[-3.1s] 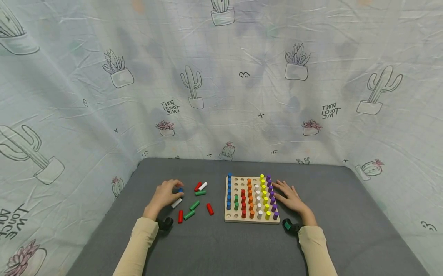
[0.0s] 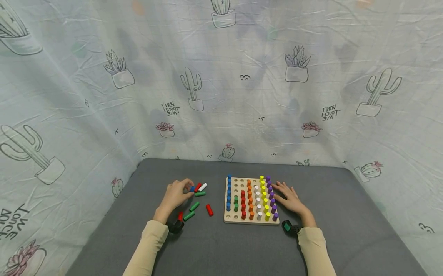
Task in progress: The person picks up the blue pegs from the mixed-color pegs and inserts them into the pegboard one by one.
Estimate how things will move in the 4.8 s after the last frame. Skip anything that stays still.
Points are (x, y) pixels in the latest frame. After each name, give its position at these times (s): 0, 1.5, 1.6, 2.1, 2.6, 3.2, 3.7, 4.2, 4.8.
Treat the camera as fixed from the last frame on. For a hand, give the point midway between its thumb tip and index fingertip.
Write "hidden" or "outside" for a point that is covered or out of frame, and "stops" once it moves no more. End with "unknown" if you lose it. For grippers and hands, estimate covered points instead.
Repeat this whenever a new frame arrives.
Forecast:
blue cylindrical peg: (192, 189) (204, 192) (205, 193) (210, 196) (214, 200) (219, 204) (223, 207) (226, 211) (228, 213)
left hand: (191, 191) (203, 196) (203, 196) (208, 199) (213, 203) (218, 207) (222, 211) (226, 215) (227, 216)

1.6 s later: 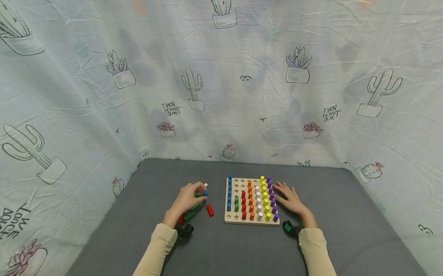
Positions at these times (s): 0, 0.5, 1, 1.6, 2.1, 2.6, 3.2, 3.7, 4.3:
blue cylindrical peg: (206, 193) (210, 196) (215, 200) (219, 204) (223, 208) (227, 211) stops
left hand: (204, 196) (209, 200) (213, 203) (218, 207) (222, 211) (226, 215) stops

